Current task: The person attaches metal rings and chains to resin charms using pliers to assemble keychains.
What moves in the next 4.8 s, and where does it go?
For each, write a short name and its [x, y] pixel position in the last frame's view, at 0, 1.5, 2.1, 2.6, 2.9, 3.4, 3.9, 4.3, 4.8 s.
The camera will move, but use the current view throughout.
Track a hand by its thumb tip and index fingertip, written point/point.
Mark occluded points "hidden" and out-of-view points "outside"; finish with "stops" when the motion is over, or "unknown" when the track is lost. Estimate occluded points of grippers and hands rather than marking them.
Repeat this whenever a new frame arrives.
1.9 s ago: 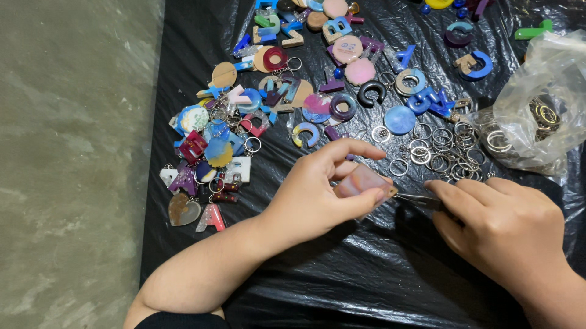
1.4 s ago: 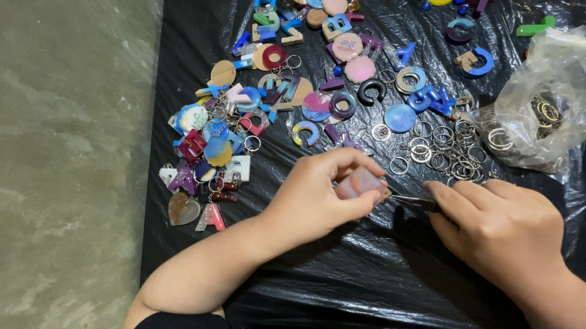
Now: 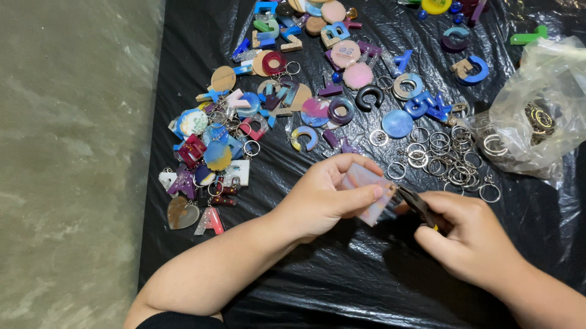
square pastel marbled resin charm: [368, 194] [376, 219] [375, 222] [372, 207] [373, 212] [377, 218] [377, 228] [377, 231] [375, 224]
black-handled pliers: [421, 209] [441, 216] [445, 223] [425, 218] [424, 224] [424, 235] [422, 247] stops
left hand: [382, 191]/[381, 174] [383, 185]/[391, 193] [399, 217]/[386, 201] [393, 204]/[378, 186] [396, 214]/[382, 193] [398, 227]/[386, 205] [399, 245]/[393, 219] [398, 248]/[392, 221] [399, 238]/[392, 212]
right hand: [421, 229]/[398, 214] [413, 220]/[413, 218] [409, 226]/[413, 219] [418, 225]/[409, 216] [419, 231]/[401, 220] [420, 234]/[404, 218] [406, 248]/[404, 229] [407, 248]/[408, 238] [413, 248]/[411, 238]

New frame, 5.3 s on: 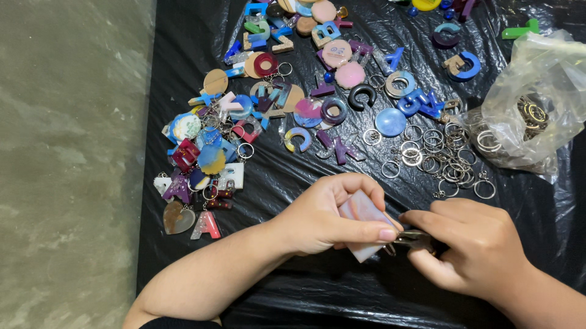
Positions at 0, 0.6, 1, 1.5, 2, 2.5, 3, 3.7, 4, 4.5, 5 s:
square pastel marbled resin charm: [368, 225] [367, 227] [369, 227] [369, 233] [369, 233] [366, 227] [350, 200] [217, 119] [198, 126] [191, 142] [191, 142]
black-handled pliers: [416, 239] [413, 240] [414, 239] [413, 246] [413, 247] [414, 236] [426, 204] [444, 174] [504, 145] [488, 161] [447, 183]
left hand: [391, 233]/[380, 210] [391, 229]/[381, 211] [391, 229]/[376, 211] [392, 236]/[380, 216] [392, 237]/[380, 217] [390, 223]/[375, 207] [370, 184]/[357, 174] [225, 122]/[221, 109] [210, 127]/[197, 119] [348, 157]/[347, 161] [394, 198]/[388, 193]
right hand: [411, 233]/[405, 221] [405, 238]/[404, 228] [410, 236]/[405, 229] [405, 248]/[405, 240] [405, 251]/[403, 241] [411, 244]/[409, 244] [408, 208]/[411, 217] [432, 186]/[423, 189] [477, 150]/[473, 158] [475, 171]/[478, 171] [441, 200]/[441, 179]

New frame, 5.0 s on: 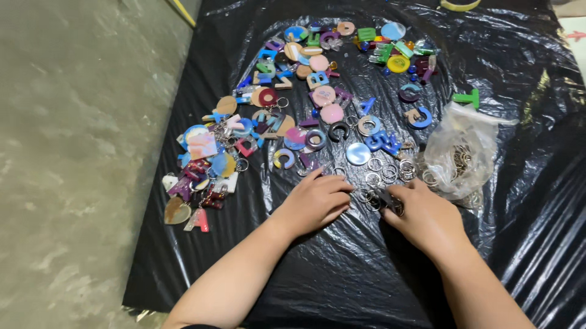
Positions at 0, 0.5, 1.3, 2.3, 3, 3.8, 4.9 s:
black-handled pliers: [392, 201] [408, 174] [398, 185] [418, 177] [386, 188] [396, 192] [398, 197]
metal key ring with chain: hidden hidden hidden hidden [377, 194] [364, 196] [372, 199]
left hand: [350, 207]/[347, 203] [344, 203]/[345, 195] [351, 210]/[359, 185] [346, 193]/[353, 181] [347, 195]/[353, 189] [350, 200]/[353, 188] [339, 185]/[337, 176]
right hand: [385, 212]/[390, 198] [397, 183]/[404, 174] [386, 199]/[378, 191] [409, 191]/[406, 188] [381, 195]/[386, 183] [380, 193]/[375, 188] [379, 200]/[376, 194]

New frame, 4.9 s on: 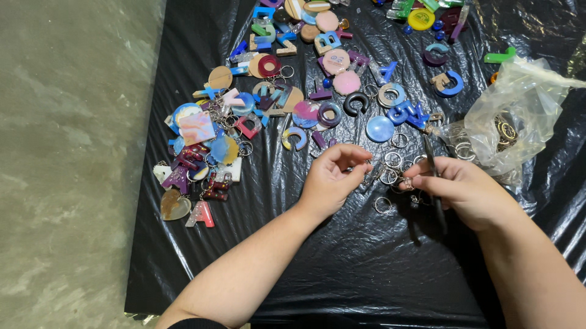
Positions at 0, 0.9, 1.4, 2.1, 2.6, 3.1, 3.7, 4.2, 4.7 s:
black-handled pliers: [434, 178] [427, 172] [431, 172] [432, 170] [431, 169] [420, 173] [451, 163] [443, 172] [441, 159]
metal key ring with chain: [403, 182] [400, 187] [399, 186] [398, 187] [396, 189] [394, 191] [398, 188] [396, 188] [385, 187]
metal key ring with chain: hidden hidden hidden [404, 184] [402, 184] [400, 186] [424, 165] stops
left hand: [368, 168]/[366, 158] [390, 191]/[393, 184] [386, 186]/[391, 182] [388, 186]/[392, 181] [387, 188]/[390, 186] [390, 192]/[392, 190] [390, 192]/[394, 190] [394, 196]/[403, 180] [374, 185]/[379, 160]
right hand: [412, 182]/[407, 175] [413, 185]/[407, 180] [409, 184]/[409, 177] [409, 183]/[408, 177] [408, 178]/[405, 171] [400, 188]/[393, 179] [430, 166]/[433, 169] [429, 172]/[421, 176] [426, 169]/[427, 177]

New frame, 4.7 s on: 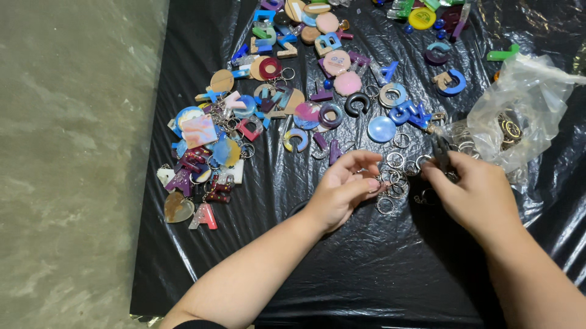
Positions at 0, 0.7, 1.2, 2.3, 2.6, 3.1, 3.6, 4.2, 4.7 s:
black-handled pliers: [443, 157] [417, 178] [414, 174] [425, 174] [430, 176] [443, 194] [453, 212] [451, 214] [448, 188]
metal key ring with chain: [386, 186] [372, 171] [379, 179] [389, 188] [380, 187] [380, 186] [402, 200] stops
left hand: [375, 185]/[379, 159] [359, 167]/[354, 150] [373, 179]/[368, 157] [391, 187]/[389, 188] [381, 185]/[381, 188] [378, 185]/[379, 185] [396, 205]/[397, 203] stops
right hand: [428, 168]/[430, 176] [389, 189]/[384, 179] [382, 182]/[384, 179] [400, 192]/[400, 182] [403, 205]/[407, 185] [401, 202]/[395, 197] [407, 206]/[406, 206] [406, 205]/[405, 203] [409, 198]/[409, 205]

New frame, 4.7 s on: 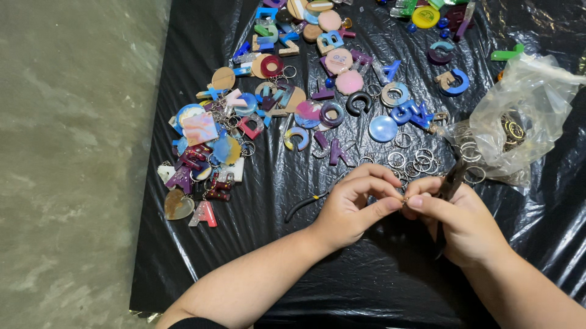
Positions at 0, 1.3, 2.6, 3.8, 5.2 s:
black-handled pliers: [449, 189] [442, 194] [439, 190] [441, 207] [447, 204]
metal key ring with chain: [404, 202] [398, 202] [394, 209] [398, 200] [399, 191]
right hand: [409, 198]/[409, 205] [403, 202]/[400, 204] [400, 209]/[395, 206] [406, 198]/[402, 206] [407, 194]/[403, 187]

